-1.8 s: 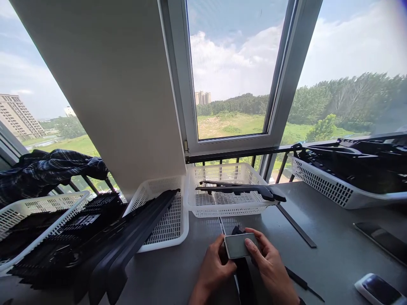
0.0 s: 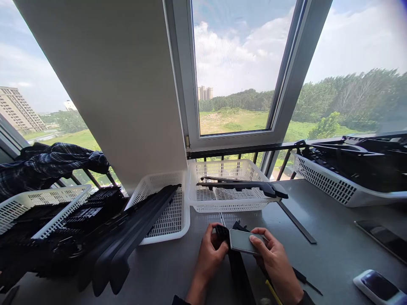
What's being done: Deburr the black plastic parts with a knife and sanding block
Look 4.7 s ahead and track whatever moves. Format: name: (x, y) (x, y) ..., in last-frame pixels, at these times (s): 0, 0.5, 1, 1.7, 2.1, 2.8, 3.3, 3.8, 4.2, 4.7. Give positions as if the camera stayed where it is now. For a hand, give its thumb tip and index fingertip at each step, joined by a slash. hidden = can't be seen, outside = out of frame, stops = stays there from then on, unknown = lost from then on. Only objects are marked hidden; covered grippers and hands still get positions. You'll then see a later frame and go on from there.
left hand: (232, 241)/(225, 231) (232, 235)/(224, 230) (229, 234)/(223, 227) (219, 228)/(217, 245) (225, 233)/(223, 251) (238, 241)/(234, 258) (227, 230)/(231, 246) (224, 229)/(225, 246) (234, 238)/(237, 247) (243, 249)/(240, 262)
right hand: (249, 232)/(252, 235) (247, 233)/(254, 246) (247, 234)/(255, 245) (244, 244)/(245, 241) (247, 252)/(252, 252) (257, 250)/(238, 230) (255, 253)/(234, 233) (244, 257)/(234, 239) (240, 252)/(237, 240) (244, 247)/(247, 239)

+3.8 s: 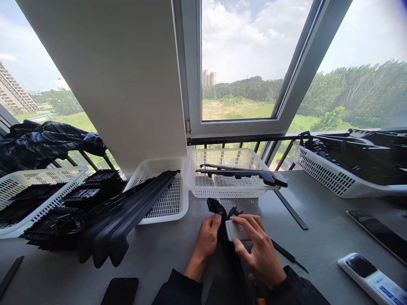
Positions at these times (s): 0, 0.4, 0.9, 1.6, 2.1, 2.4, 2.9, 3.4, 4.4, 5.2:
long black plastic part: (230, 247) (233, 245) (238, 251) (233, 248) (225, 244) (221, 237) (229, 244) stops
white and grey sanding block: (238, 230) (242, 231) (245, 231) (240, 234) (236, 238) (232, 246) (239, 237) stops
left hand: (221, 213)/(220, 229) (230, 221)/(232, 229) (238, 232)/(235, 242) (227, 218)/(223, 232) (217, 211)/(219, 223) (209, 211)/(213, 209) (218, 216)/(225, 218) (220, 217)/(226, 218) (221, 216)/(229, 224) (222, 216)/(231, 223)
right hand: (239, 239)/(230, 222) (235, 234)/(233, 223) (239, 230)/(242, 223) (235, 234)/(238, 228) (230, 242)/(231, 233) (225, 246)/(227, 241) (231, 233)/(235, 230) (229, 235)/(233, 234) stops

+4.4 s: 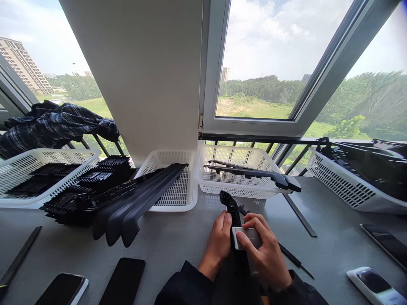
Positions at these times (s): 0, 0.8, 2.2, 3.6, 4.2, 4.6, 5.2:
long black plastic part: (237, 239) (237, 239) (229, 235) (228, 234) (237, 242) stops
white and grey sanding block: (245, 238) (245, 235) (239, 246) (239, 244) (248, 233) (243, 239) (248, 234)
left hand: (229, 211)/(236, 221) (230, 211)/(238, 220) (220, 206)/(224, 212) (218, 206)/(221, 208) (233, 214)/(234, 227) (230, 213)/(235, 225) (230, 210)/(233, 221)
right hand: (239, 230)/(243, 232) (238, 229)/(242, 230) (232, 239)/(235, 238) (234, 234)/(239, 234) (240, 227)/(245, 229) stops

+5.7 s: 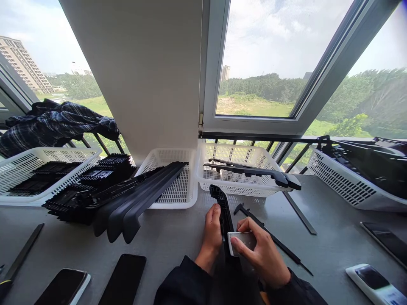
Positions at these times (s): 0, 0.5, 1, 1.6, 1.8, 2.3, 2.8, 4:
long black plastic part: (228, 233) (238, 240) (238, 240) (239, 240) (235, 237) (240, 240) (236, 239) (230, 237)
white and grey sanding block: (241, 243) (248, 233) (251, 232) (250, 226) (249, 232) (251, 226) (242, 225) (242, 231)
left hand: (218, 202)/(223, 213) (235, 213)/(234, 227) (234, 214)/(233, 228) (236, 218)/(235, 231) (231, 211)/(231, 224) (237, 215)/(233, 229) (233, 211)/(233, 223) (224, 207)/(225, 218)
right hand: (234, 234)/(243, 237) (241, 225)/(247, 227) (242, 223)/(249, 228) (246, 218)/(251, 227) (246, 221)/(248, 226) (248, 222)/(248, 220) (241, 231)/(242, 226) (239, 234)/(236, 224)

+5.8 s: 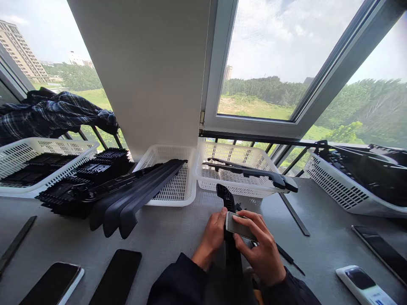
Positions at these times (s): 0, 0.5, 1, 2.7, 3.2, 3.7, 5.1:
long black plastic part: (230, 235) (228, 234) (221, 230) (231, 230) (224, 224) (227, 220) (227, 232)
white and grey sanding block: (240, 226) (238, 228) (235, 236) (239, 227) (233, 228) (239, 218) (241, 232)
left hand: (227, 205)/(229, 222) (223, 201)/(223, 220) (212, 197)/(216, 213) (225, 205)/(233, 226) (219, 201)/(225, 218) (223, 204)/(227, 209) (234, 243)/(231, 247)
right hand: (238, 231)/(232, 222) (236, 236)/(230, 226) (239, 245)/(228, 233) (238, 228)/(236, 217) (233, 235)/(228, 224) (237, 223)/(233, 210) (247, 222)/(239, 224)

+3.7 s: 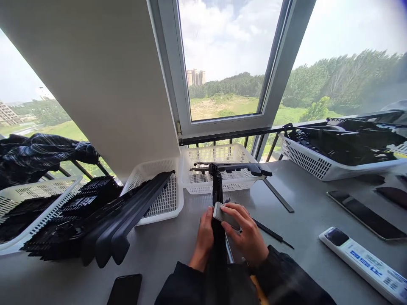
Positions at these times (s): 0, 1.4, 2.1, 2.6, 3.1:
long black plastic part: (218, 220) (217, 232) (215, 232) (213, 236) (215, 241)
white and grey sanding block: (226, 216) (229, 228) (230, 226) (227, 233) (225, 233)
left hand: (211, 207)/(218, 210) (222, 240)/(224, 245) (216, 236)/(223, 237) (217, 238)/(221, 244) (216, 234)/(215, 240)
right hand: (225, 221)/(220, 210) (230, 218)/(228, 222) (228, 223)/(228, 222) (224, 229)/(226, 227) (222, 230)/(224, 226)

